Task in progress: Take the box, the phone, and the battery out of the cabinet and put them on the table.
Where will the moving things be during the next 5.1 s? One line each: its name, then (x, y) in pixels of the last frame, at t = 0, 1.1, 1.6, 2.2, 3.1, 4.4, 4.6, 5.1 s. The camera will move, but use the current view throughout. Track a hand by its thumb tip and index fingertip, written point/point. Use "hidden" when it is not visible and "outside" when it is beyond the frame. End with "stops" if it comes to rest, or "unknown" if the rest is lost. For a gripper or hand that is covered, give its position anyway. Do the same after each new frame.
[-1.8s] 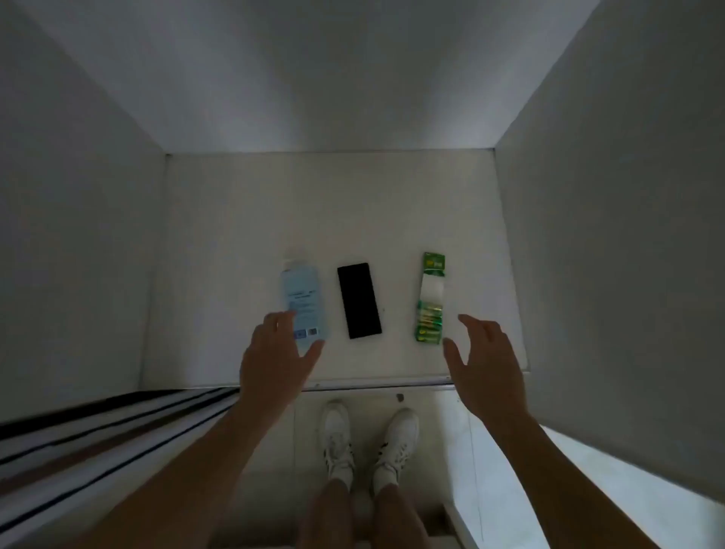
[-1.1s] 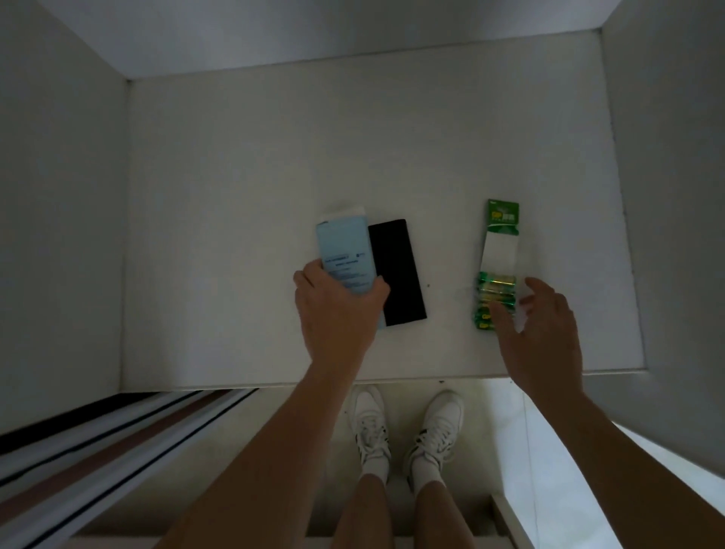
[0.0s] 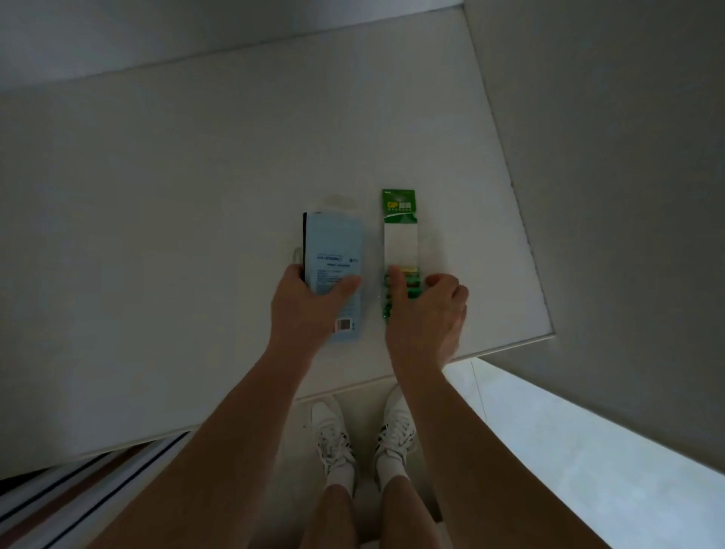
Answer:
light blue cardboard box: (333, 274) (363, 279) (364, 280) (364, 276) hidden hidden hidden hidden
green battery pack: (401, 255) (398, 251) (401, 252) (465, 255) hidden hidden hidden hidden
left hand: (354, 278)/(329, 274) (386, 280)/(376, 271) (388, 282)/(380, 272) (398, 285)/(383, 257) unknown
right hand: (396, 267)/(428, 283) (399, 267)/(410, 280) (404, 262)/(408, 274) (477, 266)/(464, 290) unknown

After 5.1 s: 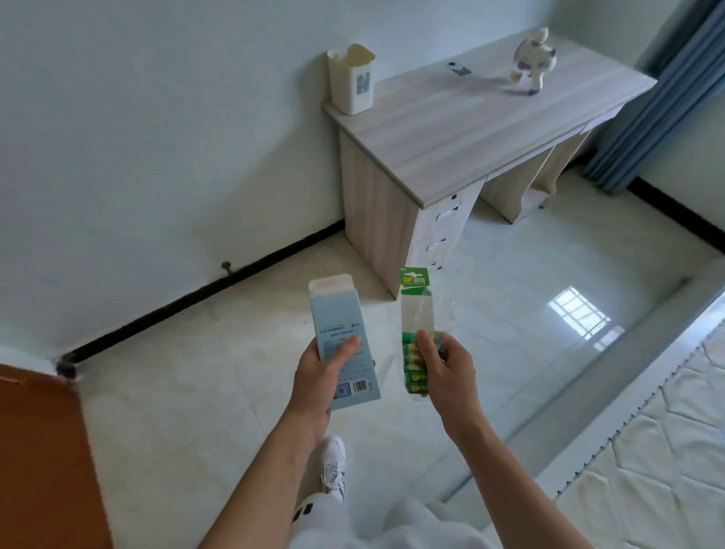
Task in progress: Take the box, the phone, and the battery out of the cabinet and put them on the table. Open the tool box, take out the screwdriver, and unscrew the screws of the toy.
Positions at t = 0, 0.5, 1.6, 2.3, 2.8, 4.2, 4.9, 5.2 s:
light blue cardboard box: (344, 345) (379, 235) (609, 75) (589, 20) (547, 22) (504, 90) (486, 99) (480, 102)
green battery pack: (418, 331) (453, 259) (627, 123) (601, 54) (549, 45) (506, 105) (508, 105) (514, 89)
left hand: (362, 344)/(354, 336) (391, 260)/(389, 253) (592, 108)/(578, 116) (576, 52)/(567, 57) (532, 52)/(524, 56) (496, 114)/(487, 124) (474, 123)/(468, 129) (470, 126)/(455, 130)
right hand: (422, 335)/(417, 354) (455, 263)/(444, 274) (629, 125)/(617, 137) (602, 55)/(597, 65) (550, 46)/(553, 57) (510, 109)/(513, 109) (517, 102)/(516, 104) (524, 96)/(519, 93)

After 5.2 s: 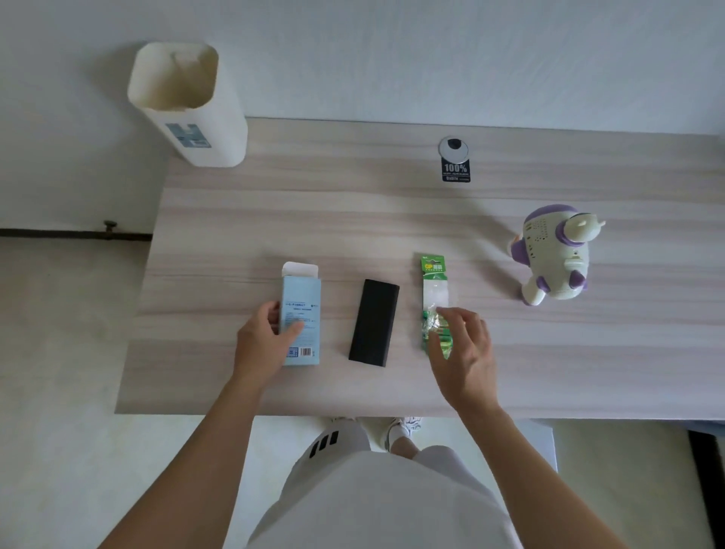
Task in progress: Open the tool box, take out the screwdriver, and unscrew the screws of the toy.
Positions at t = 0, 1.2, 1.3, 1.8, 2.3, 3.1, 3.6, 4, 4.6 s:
black tool case sleeve: (374, 323) (370, 319) (376, 312) (430, 265) (459, 243) (475, 280) (462, 287) (456, 292) (407, 272)
green battery pack: (436, 304) (442, 328) stops
black screwdriver bit tray: hidden hidden hidden hidden (448, 150) (457, 177) (445, 181) (435, 182) (360, 179)
silver screwdriver handle: hidden hidden hidden hidden hidden hidden hidden (408, 194) (344, 195)
left hand: (300, 323)/(284, 308) (368, 307)/(365, 311) (370, 294)/(370, 302) (420, 228)/(425, 254) (444, 212)/(448, 212) (450, 206)/(458, 223) (447, 230)/(448, 241) (405, 223)/(467, 235) (347, 207)/(406, 199)
right hand: (438, 333)/(443, 315) (387, 315)/(392, 310) (393, 306)/(395, 305) (446, 216)/(431, 252) (465, 190)/(449, 205) (469, 206)/(459, 207) (460, 218)/(450, 235) (455, 221)/(455, 214) (390, 324)/(421, 233)

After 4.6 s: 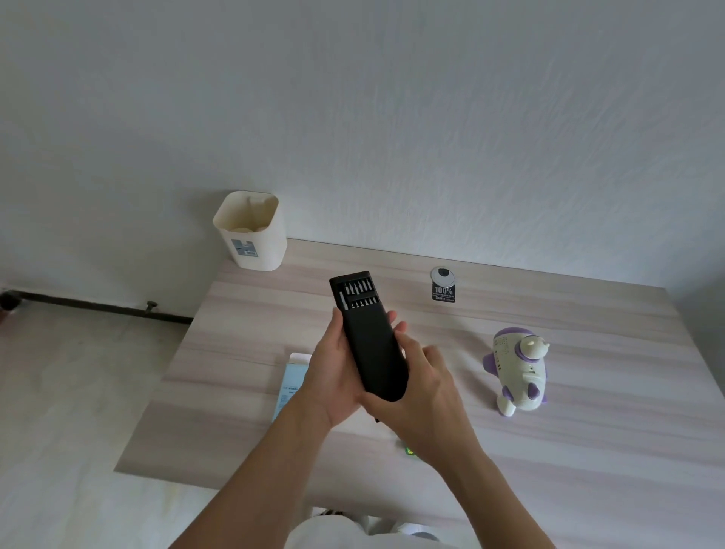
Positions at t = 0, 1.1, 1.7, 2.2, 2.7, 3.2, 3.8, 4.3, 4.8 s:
black tool case sleeve: (376, 355) (369, 371) (357, 378) (360, 395) (369, 360) (340, 354) stops
black screwdriver bit tray: (355, 292) (341, 313) (324, 309) (293, 311) (293, 365) (275, 368) (293, 352) (392, 363) (433, 380)
silver screwdriver handle: (343, 301) hidden hidden (281, 320) (278, 367) (260, 366) (278, 350) (376, 354) (414, 369)
left hand: (343, 309)/(385, 308) (328, 317)/(364, 311) (305, 305)/(345, 301) (261, 289)/(297, 281) (291, 346)/(307, 341) (271, 349)/(288, 345) (284, 333)/(306, 329) (392, 360)/(408, 341) (434, 377)/(450, 357)
right hand: (362, 395)/(391, 331) (366, 420)/(375, 363) (370, 400)/(374, 400) (378, 411)/(381, 412) (376, 376)/(382, 368) (343, 364)/(352, 365) (351, 352)/(350, 354) (406, 351)/(399, 342) (450, 362)/(441, 351)

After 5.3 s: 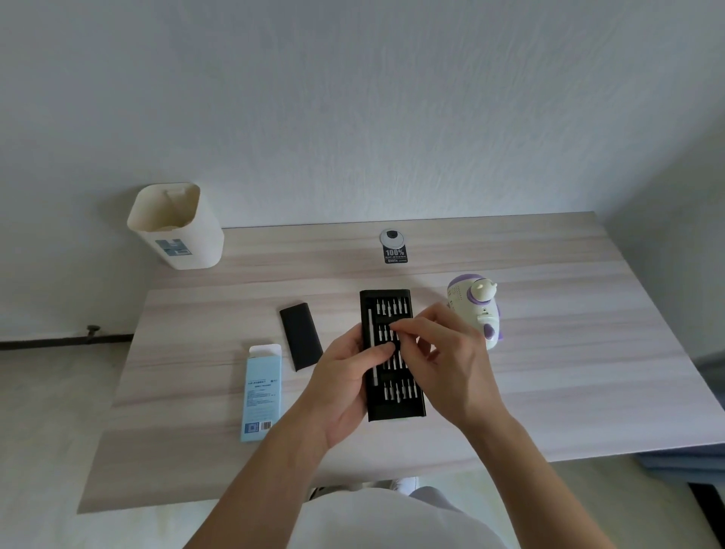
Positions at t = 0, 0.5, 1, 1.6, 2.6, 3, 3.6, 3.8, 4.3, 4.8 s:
black screwdriver bit tray: (392, 354) (384, 359) (383, 357) (376, 345) (374, 346) (376, 347) (378, 351) (379, 352) (376, 352) (371, 340)
silver screwdriver handle: (373, 346) (361, 353) (362, 350) (352, 336) (349, 335) (351, 337) (355, 342) (355, 342) (353, 344) (346, 343)
left hand: (392, 349)/(404, 326) (380, 355)/(392, 332) (376, 360)/(389, 330) (369, 345)/(385, 323) (360, 321)/(379, 314) (366, 329)/(383, 319) (367, 332)/(385, 323) (369, 334)/(385, 325) (366, 333)/(381, 324) (354, 322)/(372, 311)
right hand: (408, 330)/(395, 324) (394, 338)/(382, 332) (382, 337)/(381, 341) (377, 313)/(380, 321) (382, 297)/(385, 306) (365, 308)/(352, 303) (361, 304)/(357, 305) (364, 300)/(358, 302) (363, 296)/(356, 302) (374, 283)/(365, 287)

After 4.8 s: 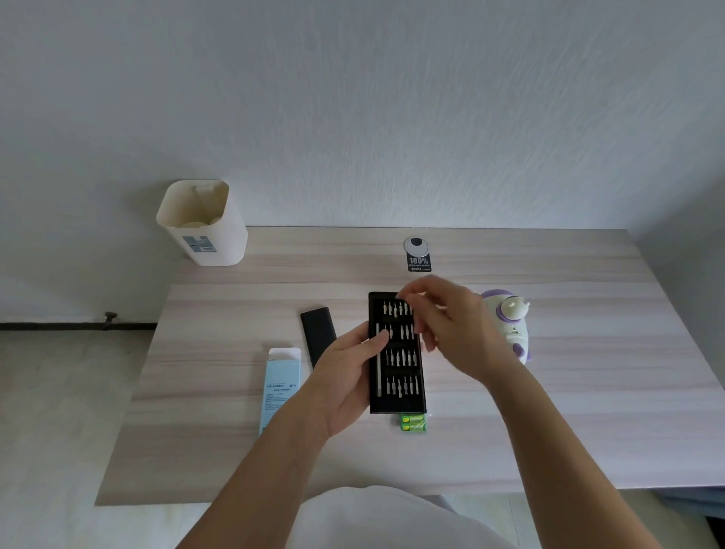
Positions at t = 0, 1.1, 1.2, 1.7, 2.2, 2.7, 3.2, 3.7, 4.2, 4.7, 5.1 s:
black screwdriver bit tray: (397, 352) (427, 342) (427, 342) (411, 357) (360, 339) (347, 337) (361, 338) stops
silver screwdriver handle: (378, 359) hidden hidden (384, 384) (286, 417) (286, 387) (320, 346) (397, 320) (426, 332) (425, 336) (423, 342)
small screwdriver bit: hidden hidden hidden hidden hidden hidden hidden (431, 308) (473, 320) (467, 327) (464, 337)
left hand: (388, 338)/(407, 327) (421, 318)/(452, 331) (417, 314)/(444, 328) (379, 346)/(393, 340) (283, 382)/(293, 381) (289, 369)/(298, 365) (328, 333)/(334, 321) (408, 320)/(411, 314) (452, 331)/(454, 326) (451, 339)/(457, 333) (457, 346)/(459, 340)
right hand: (412, 299)/(402, 303) (418, 350)/(421, 341) (419, 351)/(425, 344) (426, 357)/(430, 353) (371, 339)/(375, 337) (361, 335)/(363, 335) (379, 319)/(373, 320) (436, 316)/(434, 308) (492, 321)/(478, 312) (480, 328)/(472, 322) (473, 342)/(472, 339)

